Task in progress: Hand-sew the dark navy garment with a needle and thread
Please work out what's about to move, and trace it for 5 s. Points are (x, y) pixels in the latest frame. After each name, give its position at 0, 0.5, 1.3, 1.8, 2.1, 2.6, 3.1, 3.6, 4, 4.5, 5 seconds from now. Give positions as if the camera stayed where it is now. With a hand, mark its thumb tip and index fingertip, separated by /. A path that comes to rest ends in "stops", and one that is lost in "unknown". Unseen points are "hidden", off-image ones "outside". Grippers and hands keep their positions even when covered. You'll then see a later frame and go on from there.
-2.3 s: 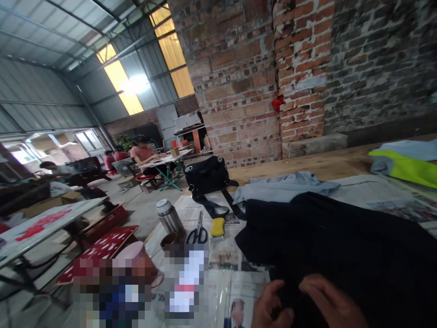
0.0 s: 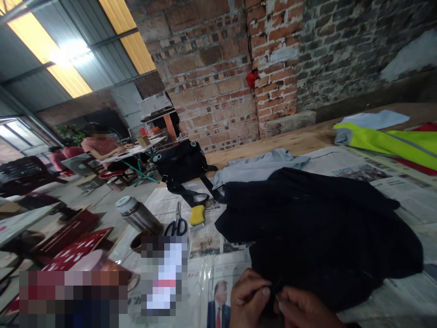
sewing needle with thread: (277, 296) (284, 295) (274, 283) hidden hidden hidden (280, 269) (281, 274) (278, 270) (280, 257) (311, 199)
left hand: (267, 290)/(271, 288) (268, 294)/(275, 295) (269, 297)/(277, 298) (210, 240)/(204, 229) (209, 234)/(202, 225) (267, 288)/(256, 261) (271, 284)/(268, 282) (276, 293)/(273, 290) (273, 286)/(278, 294) (267, 284)/(270, 289) (264, 277)/(271, 285)
right hand: (272, 301)/(278, 316) (284, 302)/(287, 311) (276, 283)/(276, 294) (276, 282)/(277, 293) (277, 281)/(278, 292) (278, 274)/(276, 281) (281, 265)/(283, 275) (282, 263)/(284, 277) (278, 260)/(280, 273) (284, 241)/(283, 248) (310, 205)/(309, 202)

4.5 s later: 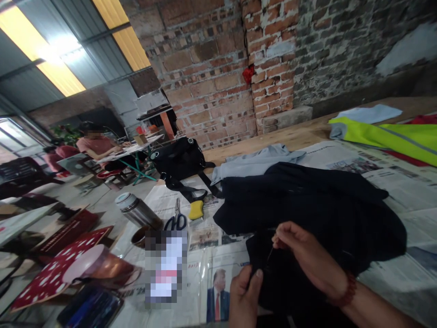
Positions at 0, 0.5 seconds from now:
sewing needle with thread: (273, 246) (303, 191)
right hand: (277, 231)/(276, 238) (302, 197)/(300, 194)

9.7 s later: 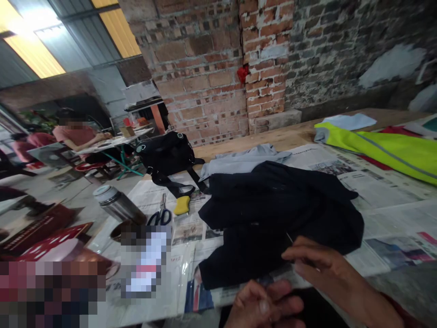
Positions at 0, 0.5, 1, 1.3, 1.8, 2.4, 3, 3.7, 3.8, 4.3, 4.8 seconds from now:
sewing needle with thread: (290, 239) (275, 257) (284, 247) (283, 250) (288, 241) (281, 266) (288, 267) (291, 245) (293, 243) (302, 226) (302, 226)
right hand: (292, 265)/(282, 263) (280, 287)/(283, 294) (290, 263)/(291, 271) (290, 261)/(292, 267) (294, 253)/(296, 258) (285, 293)/(291, 308) (290, 299)/(297, 315) (290, 263)/(290, 272) (290, 259)/(288, 264) (302, 243)/(297, 239) (302, 246)/(298, 243)

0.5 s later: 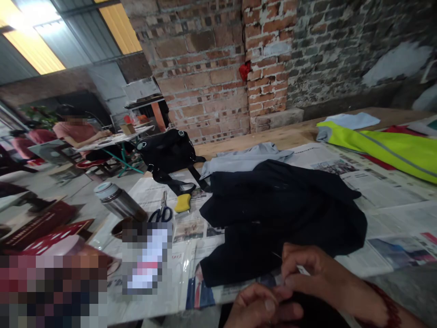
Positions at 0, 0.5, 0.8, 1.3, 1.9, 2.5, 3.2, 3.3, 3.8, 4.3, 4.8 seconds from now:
sewing needle with thread: (277, 255) (286, 245) (285, 248) (290, 239) (283, 264) (290, 266) (293, 244) (294, 241) (305, 225) (305, 225) (300, 253)
right hand: (282, 285)/(285, 292) (292, 261)/(293, 270) (292, 260)/(294, 265) (297, 251)/(298, 257) (287, 291)/(293, 306) (292, 298)/(299, 314) (292, 262)/(292, 271) (292, 257)/(290, 263) (304, 242)/(299, 237) (305, 244)/(301, 241) (313, 282)/(317, 294)

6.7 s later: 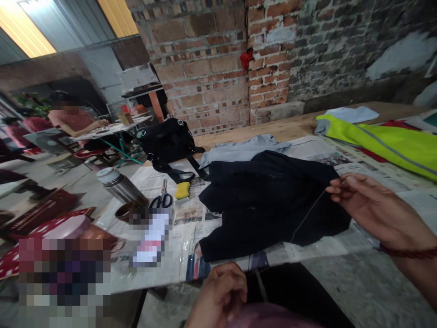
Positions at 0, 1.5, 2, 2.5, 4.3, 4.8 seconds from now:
sewing needle with thread: (330, 186) (369, 164) (338, 174) (307, 184) (281, 200) (303, 200)
left hand: (244, 282)/(242, 293) (231, 296)/(233, 308) unknown
right hand: (346, 178)/(346, 180) (374, 163)/(377, 170) unknown

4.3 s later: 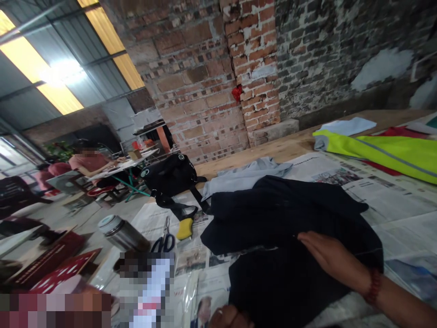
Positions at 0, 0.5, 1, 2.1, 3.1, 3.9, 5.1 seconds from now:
sewing needle with thread: (295, 236) (320, 237) (323, 247) (304, 281) (297, 280) (293, 279) (295, 267)
right hand: (302, 245)/(292, 241) (330, 245)/(320, 236) (335, 261)/(326, 250) (315, 293)/(304, 290) (304, 287)/(296, 284) (296, 276)/(295, 284) (291, 246)/(292, 255)

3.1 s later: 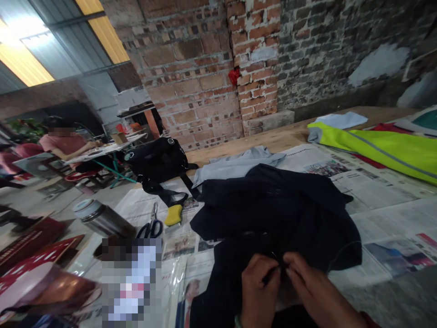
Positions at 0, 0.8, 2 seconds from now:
sewing needle with thread: (282, 263) (279, 263) (282, 252)
right hand: (289, 269)/(281, 268) (282, 260)/(280, 267) (280, 232)/(280, 240)

